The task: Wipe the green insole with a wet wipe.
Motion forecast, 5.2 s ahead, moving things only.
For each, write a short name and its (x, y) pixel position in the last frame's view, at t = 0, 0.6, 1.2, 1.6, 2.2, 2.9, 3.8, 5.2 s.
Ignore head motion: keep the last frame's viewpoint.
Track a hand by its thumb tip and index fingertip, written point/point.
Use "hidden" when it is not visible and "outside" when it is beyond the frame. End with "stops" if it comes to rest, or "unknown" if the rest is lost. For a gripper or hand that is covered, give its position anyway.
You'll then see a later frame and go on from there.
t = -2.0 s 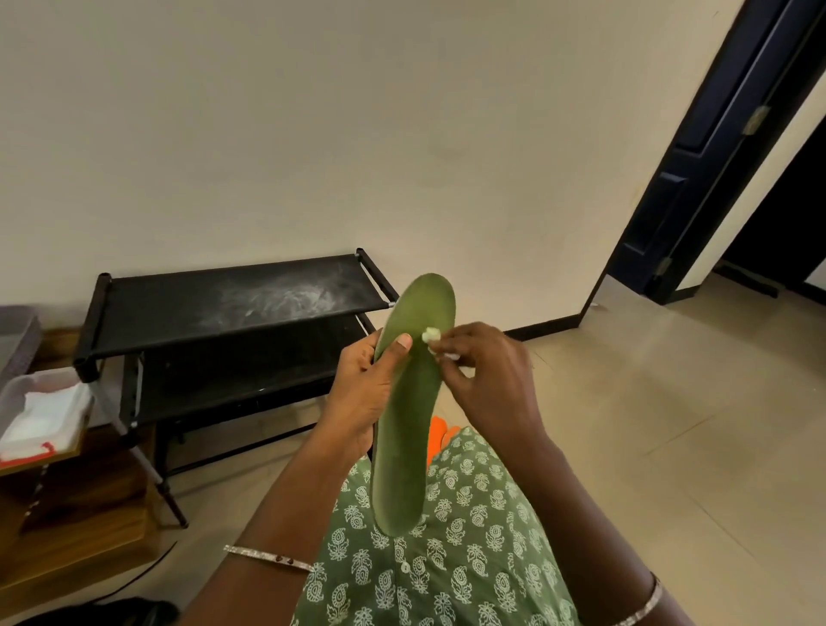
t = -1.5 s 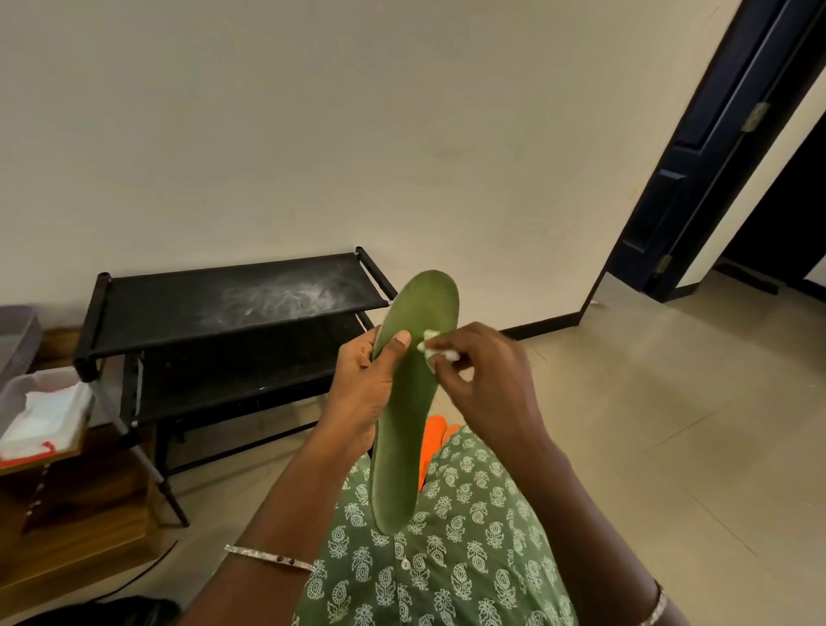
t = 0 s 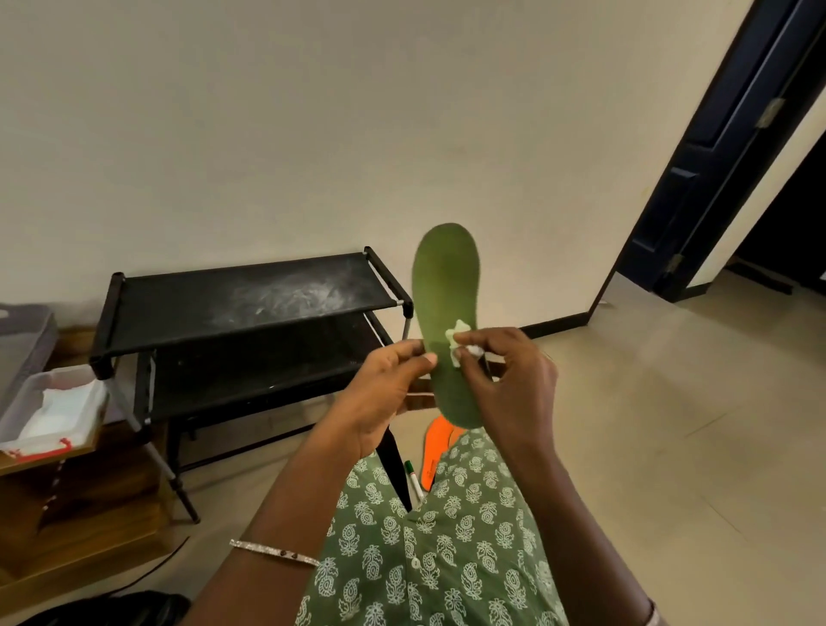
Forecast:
green insole: (448, 319) (458, 309) (468, 297) (445, 283) (458, 295) (470, 339) (455, 349) (463, 380)
crumpled white wet wipe: (460, 341) (454, 364) (458, 353) (453, 380) (460, 385) (473, 344) (463, 356) (538, 373)
left hand: (435, 358)/(450, 351) (438, 366)/(442, 353) (441, 362)/(444, 350) (420, 350)/(420, 338) (420, 359)/(422, 347) (428, 378)/(440, 366) (417, 379)/(427, 368) (455, 374)/(460, 369)
right hand: (461, 353)/(461, 335) (460, 371)/(457, 357) (458, 358)/(456, 349) (452, 394)/(450, 380) (462, 396)/(459, 383) (476, 354)/(475, 342) (464, 370)/(466, 358) (537, 378)/(542, 370)

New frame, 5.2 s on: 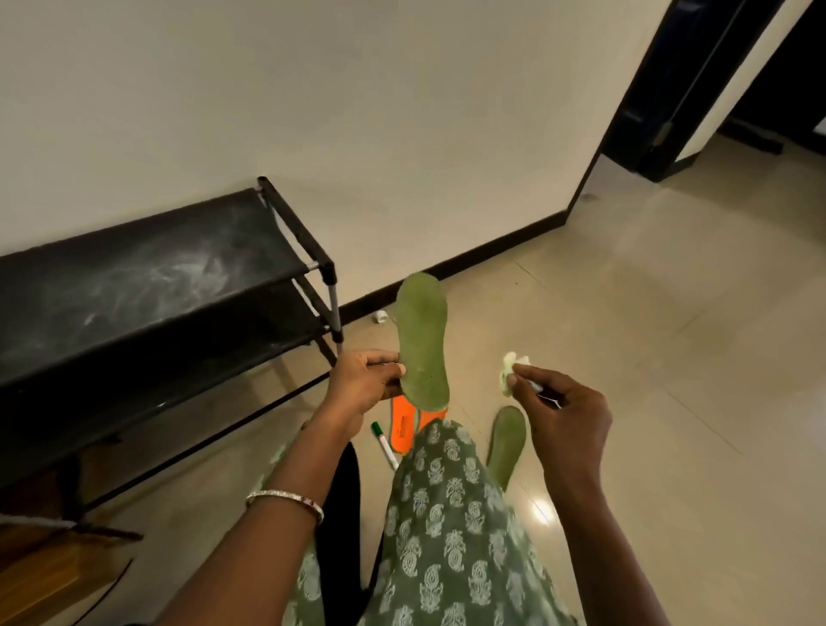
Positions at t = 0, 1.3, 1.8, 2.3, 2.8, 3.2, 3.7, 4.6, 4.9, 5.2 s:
green insole: (422, 341) (451, 445) (451, 445) (451, 445) (451, 445) (451, 445) hidden hidden hidden hidden
green insole with pale marks: (506, 447) (506, 447) (506, 447) (501, 426) (486, 369) (451, 330) (342, 328) (179, 352) (217, 337) (268, 313)
crumpled white wet wipe: (512, 370) (504, 446) (518, 464) (513, 453) (502, 373) (471, 348) (388, 412) (206, 569) (173, 610) (228, 528)
left hand: (400, 370)/(405, 362) (449, 425)/(445, 431) (496, 467)/(486, 468) (487, 438)/(484, 433) (471, 381)/(467, 377) (436, 350)/(432, 351) (331, 379)/(330, 390) (114, 482)/(276, 421) (132, 452)/(266, 405) (186, 463)/(302, 429)
right hand: (513, 379)/(519, 366) (504, 450)/(509, 445) (513, 469)/(523, 463) (509, 457)/(517, 453) (501, 376)/(507, 372) (474, 359)/(477, 350) (401, 434)/(403, 400) (264, 586)/(216, 558) outside/(175, 606) (277, 529)/(250, 503)

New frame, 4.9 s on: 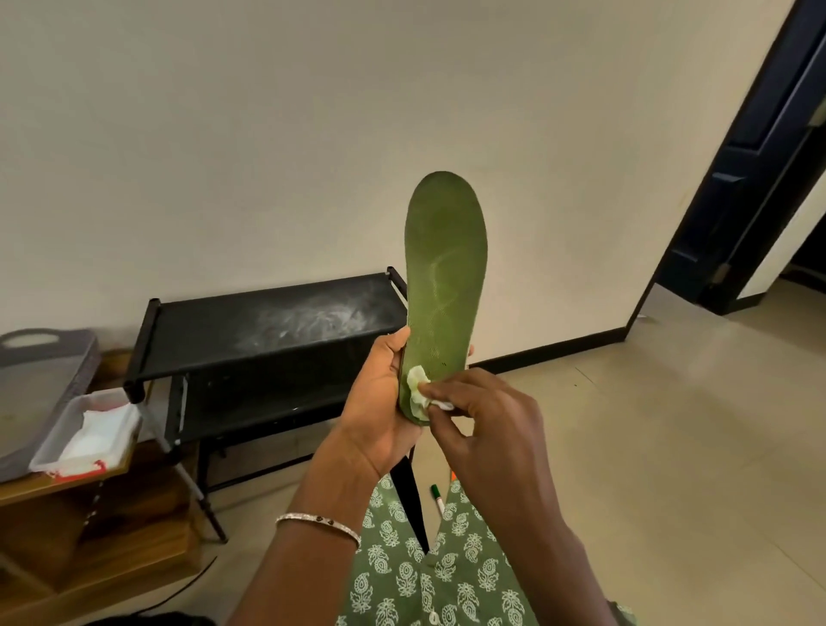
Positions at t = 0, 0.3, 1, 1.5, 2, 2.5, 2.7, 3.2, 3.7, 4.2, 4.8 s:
green insole with pale marks: (443, 297) (466, 289) (462, 292) (458, 304) (474, 314) (474, 316) (487, 310) stops
crumpled white wet wipe: (421, 390) (440, 369) (449, 361) (474, 333) (442, 381) (432, 381) (437, 387) (443, 368) (454, 358) (449, 363) (474, 337)
left hand: (407, 333)/(451, 334) (426, 341)/(468, 343) (429, 339)/(472, 339) (429, 343)/(469, 341) (437, 342)/(471, 356) (430, 340)/(470, 354) (441, 343)/(478, 358) (437, 341)/(472, 352) stops
right hand: (433, 404)/(424, 386) (458, 376)/(453, 357) (453, 378)/(455, 359) (481, 352)/(488, 342) (436, 397)/(450, 367) (437, 387)/(444, 370) (443, 389)/(448, 378) (446, 366)/(454, 357) (453, 360)/(458, 347) (449, 367)/(451, 354) (470, 344)/(475, 333)

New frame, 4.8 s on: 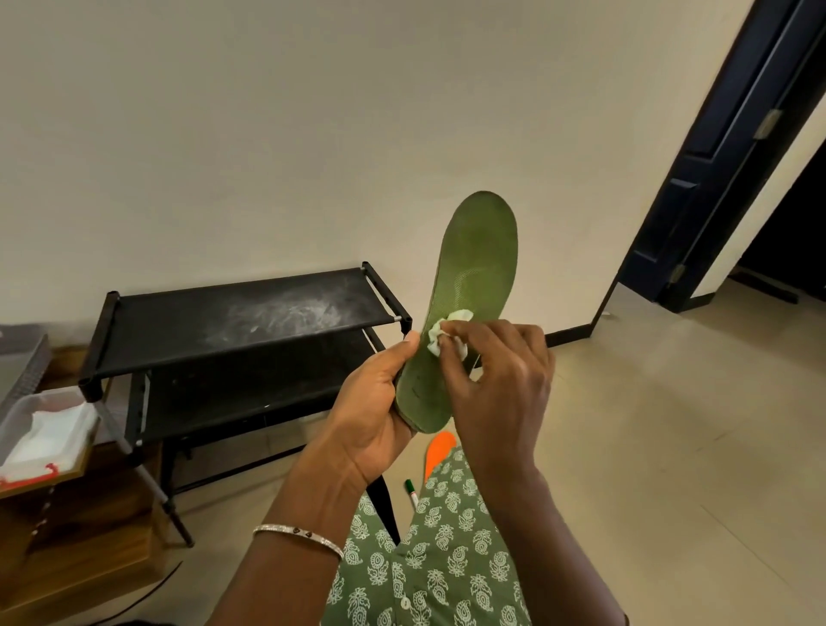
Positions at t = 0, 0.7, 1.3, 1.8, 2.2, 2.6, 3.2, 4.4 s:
green insole with pale marks: (462, 305) (460, 311) (456, 306) (455, 324) (426, 304) (431, 297) (426, 296) (416, 279)
crumpled white wet wipe: (448, 332) (434, 351) (418, 369) (458, 338) (437, 370) (452, 356) (439, 376) (449, 380)
left hand: (412, 339)/(445, 344) (413, 339)/(447, 348) (410, 334)/(440, 350) (430, 351)/(451, 347) (413, 361)/(413, 349) (417, 357)/(419, 345) (407, 354)/(413, 343) (410, 346)/(414, 331)
right hand: (444, 339)/(450, 328) (428, 354)/(432, 344) (407, 378)/(410, 370) (459, 342)/(462, 330) (438, 382)/(443, 368) (455, 359)/(455, 348) (443, 376)/(444, 365) (449, 382)/(451, 369)

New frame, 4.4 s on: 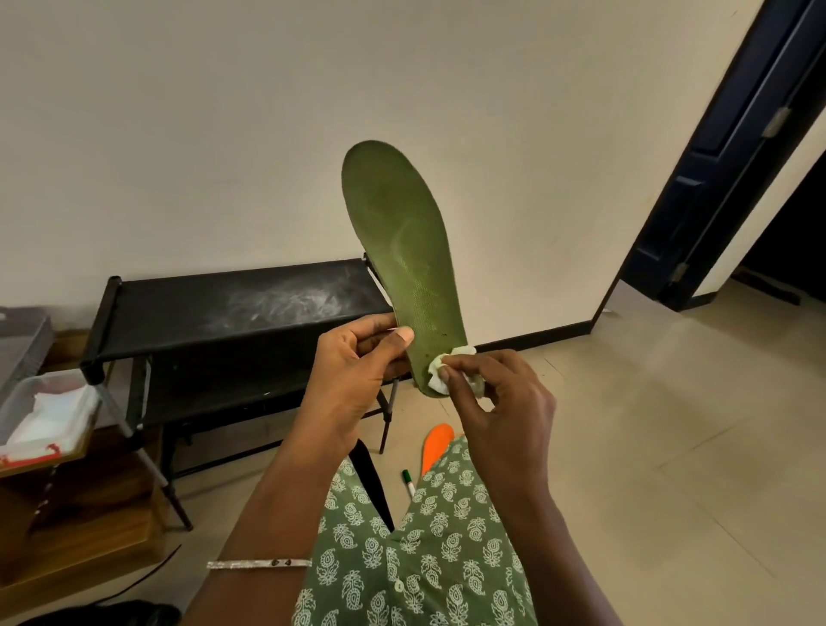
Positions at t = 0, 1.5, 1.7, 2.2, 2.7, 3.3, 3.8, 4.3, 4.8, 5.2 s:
green insole with pale marks: (416, 267) (449, 270) (439, 289) (438, 290) (436, 299) (448, 314) (464, 336) (479, 336) (473, 334) (465, 335)
crumpled white wet wipe: (447, 368) (459, 344) (444, 359) (445, 356) (453, 352) (465, 350) (442, 363) (440, 368) (435, 363) (427, 358)
left hand: (408, 334)/(412, 319) (420, 358)/(418, 336) (417, 359)/(414, 338) (416, 361)/(417, 340) (414, 360)/(416, 341) (423, 367)/(429, 349) (417, 372)/(431, 347) (418, 375)/(437, 348) (414, 371)/(433, 344) (413, 367)/(429, 340)
right hand: (447, 370)/(448, 357) (468, 348)/(463, 340) (447, 369)/(444, 357) (450, 366)/(448, 355) (455, 361)/(455, 352) (466, 351)/(468, 339) (451, 365)/(455, 357) (453, 374)/(449, 365) (450, 374)/(443, 364) (448, 374)/(439, 362)

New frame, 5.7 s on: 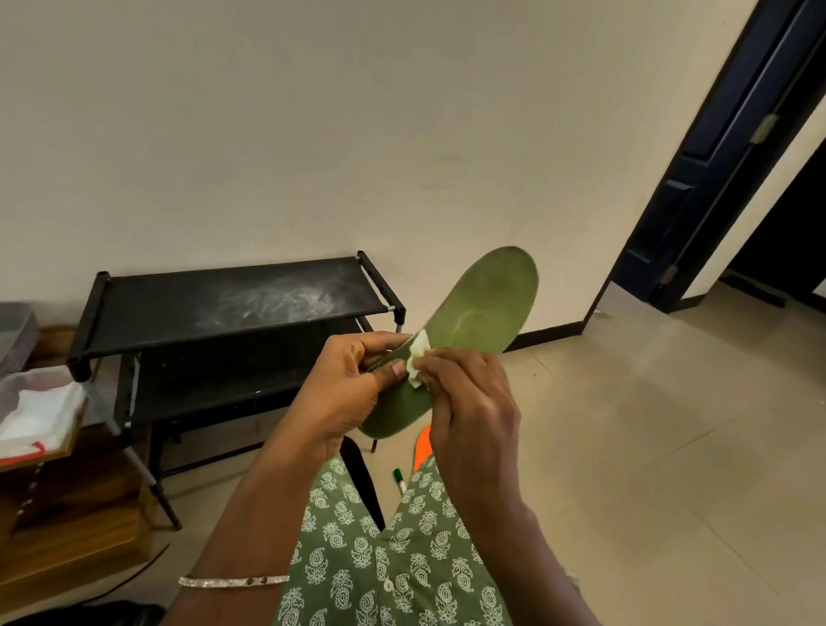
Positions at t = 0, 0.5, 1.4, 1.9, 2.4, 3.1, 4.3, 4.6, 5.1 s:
green insole with pale marks: (458, 336) (455, 336) (430, 342) (423, 330) (423, 329) (439, 346) (401, 350) (409, 345) (413, 337)
crumpled white wet wipe: (418, 358) (415, 359) (401, 378) (400, 378) (415, 360) (392, 383) (431, 351) (383, 353) (402, 346)
left hand: (407, 369)/(423, 343) (403, 370)/(419, 343) (400, 366)/(408, 341) (399, 358)/(406, 334) (397, 357)/(408, 335) (400, 349)/(402, 343) (365, 310)/(397, 312) (361, 313)/(400, 316) (365, 308)/(407, 306)
right hand: (441, 373)/(431, 361) (438, 371)/(428, 360) (421, 387)/(411, 381) (418, 390)/(407, 383) (432, 373)/(423, 365) (407, 401)/(398, 384) (424, 348)/(440, 327) (387, 369)/(380, 351) (409, 361)/(404, 348)

